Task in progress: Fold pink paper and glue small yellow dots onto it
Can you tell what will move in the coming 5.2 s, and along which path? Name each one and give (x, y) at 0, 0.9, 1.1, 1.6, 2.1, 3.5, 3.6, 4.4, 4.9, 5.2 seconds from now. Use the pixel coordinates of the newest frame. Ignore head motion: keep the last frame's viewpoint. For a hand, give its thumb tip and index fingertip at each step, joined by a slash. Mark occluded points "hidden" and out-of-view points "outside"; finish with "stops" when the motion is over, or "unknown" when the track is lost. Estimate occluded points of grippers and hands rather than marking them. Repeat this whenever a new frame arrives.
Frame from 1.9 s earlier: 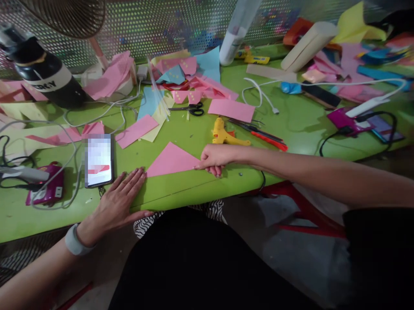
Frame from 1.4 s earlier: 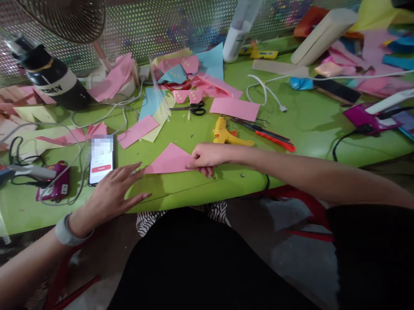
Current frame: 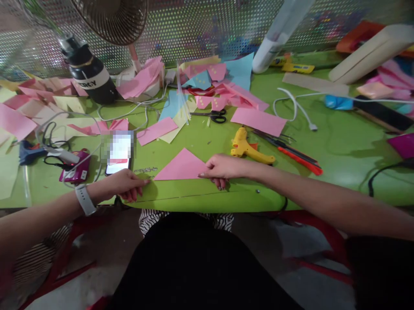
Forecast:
pink folded paper triangle: (184, 167) (185, 153) (186, 152) (182, 152) (182, 150) stops
left hand: (151, 180)/(139, 196) (173, 172)/(175, 162) (173, 170)/(174, 162) (166, 164)/(170, 166) (169, 159)/(169, 159) (187, 186)/(188, 157) (192, 193)/(191, 157) (191, 192)/(188, 154) (191, 191)/(189, 153) unknown
right hand: (196, 180)/(212, 182) (193, 167)/(192, 160) (197, 166)/(193, 167) (199, 164)/(191, 166) (191, 160)/(194, 161) (194, 158)/(199, 160) (195, 157)/(199, 160) (196, 157)/(200, 160) (194, 155)/(199, 159) (192, 157)/(196, 158)

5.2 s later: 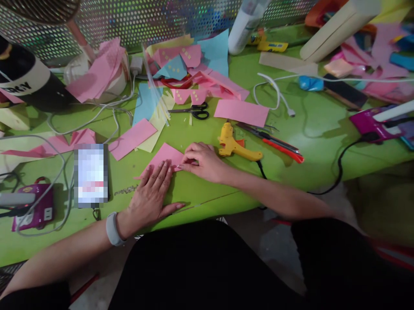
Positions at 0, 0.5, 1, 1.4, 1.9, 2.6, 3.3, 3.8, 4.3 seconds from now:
right hand: (179, 166)/(183, 167) (186, 164)/(189, 167) (194, 162)/(198, 166) (202, 159)/(203, 165) (186, 164)/(191, 165) (187, 164)/(194, 166) (173, 205)/(168, 167) unknown

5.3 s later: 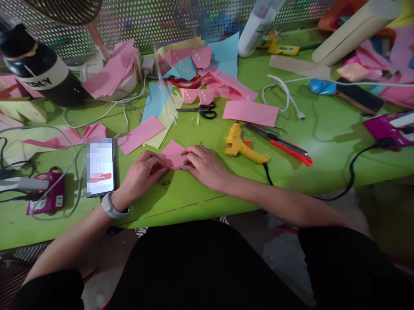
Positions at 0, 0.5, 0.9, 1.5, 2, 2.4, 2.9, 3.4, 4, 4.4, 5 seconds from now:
left hand: (166, 169)/(164, 168) (166, 167)/(162, 168) (165, 166)/(161, 168) (169, 177)/(178, 167) (182, 186)/(182, 165) (185, 195)/(180, 164) (185, 198)/(181, 164) stops
right hand: (182, 167)/(184, 166) (183, 165)/(186, 167) (183, 165)/(186, 167) (183, 164)/(184, 165) (183, 164)/(184, 166) (183, 163)/(184, 165) (190, 163)/(192, 164) (184, 172)/(180, 151) (175, 196)/(177, 160) (181, 198)/(184, 161) (187, 192)/(188, 160)

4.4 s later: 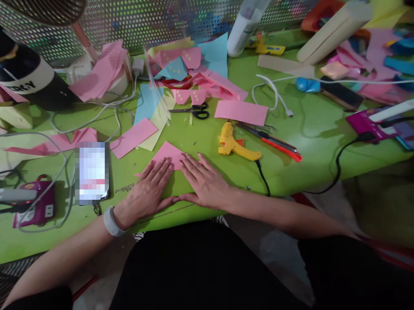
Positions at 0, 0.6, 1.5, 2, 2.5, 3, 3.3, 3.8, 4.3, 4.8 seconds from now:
pink folded paper triangle: (168, 155) (169, 156) (166, 161) (167, 163) (164, 163) (162, 162) (163, 164) (163, 163) stops
left hand: (180, 200)/(175, 166) (181, 201)/(177, 166) (163, 209)/(160, 170) (162, 208)/(156, 172) (147, 178)/(145, 179) (145, 177)/(144, 180) (154, 182)/(148, 178) (156, 183)/(149, 181) (153, 177)/(150, 177) (151, 175)/(149, 177)
right hand: (177, 201)/(179, 163) (183, 195)/(182, 162) (179, 202)/(173, 164) (187, 181)/(186, 161) (166, 175)/(176, 173) (171, 173)/(171, 166) (173, 171)/(175, 169) stops

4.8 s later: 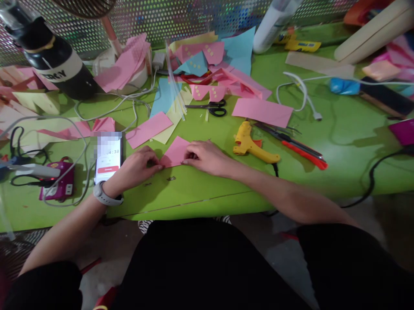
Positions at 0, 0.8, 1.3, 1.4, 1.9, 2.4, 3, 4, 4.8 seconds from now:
left hand: (162, 165)/(159, 168) (164, 166)/(160, 152) (200, 204)/(186, 157) (201, 204)/(185, 157) (171, 163)/(171, 162) (171, 165)/(166, 165) (171, 163)/(165, 166) (175, 172)/(186, 159) (204, 199)/(185, 159)

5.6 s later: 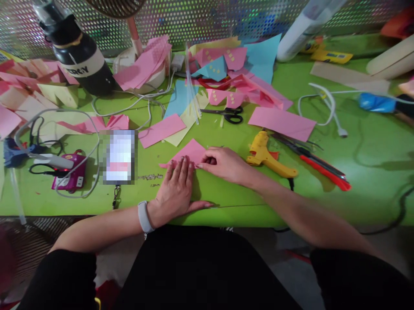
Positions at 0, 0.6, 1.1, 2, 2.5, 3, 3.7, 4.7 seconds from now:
left hand: (213, 208)/(192, 163) (187, 186)/(174, 164) (165, 163)/(161, 165) (171, 173)/(191, 166) (192, 194)/(192, 164) unknown
right hand: (198, 165)/(200, 167) (198, 165)/(201, 166) (198, 165)/(200, 166) (197, 164)/(200, 166) (199, 165)/(201, 167) (200, 165)/(201, 167) (207, 164)/(209, 165) (188, 199)/(190, 161)

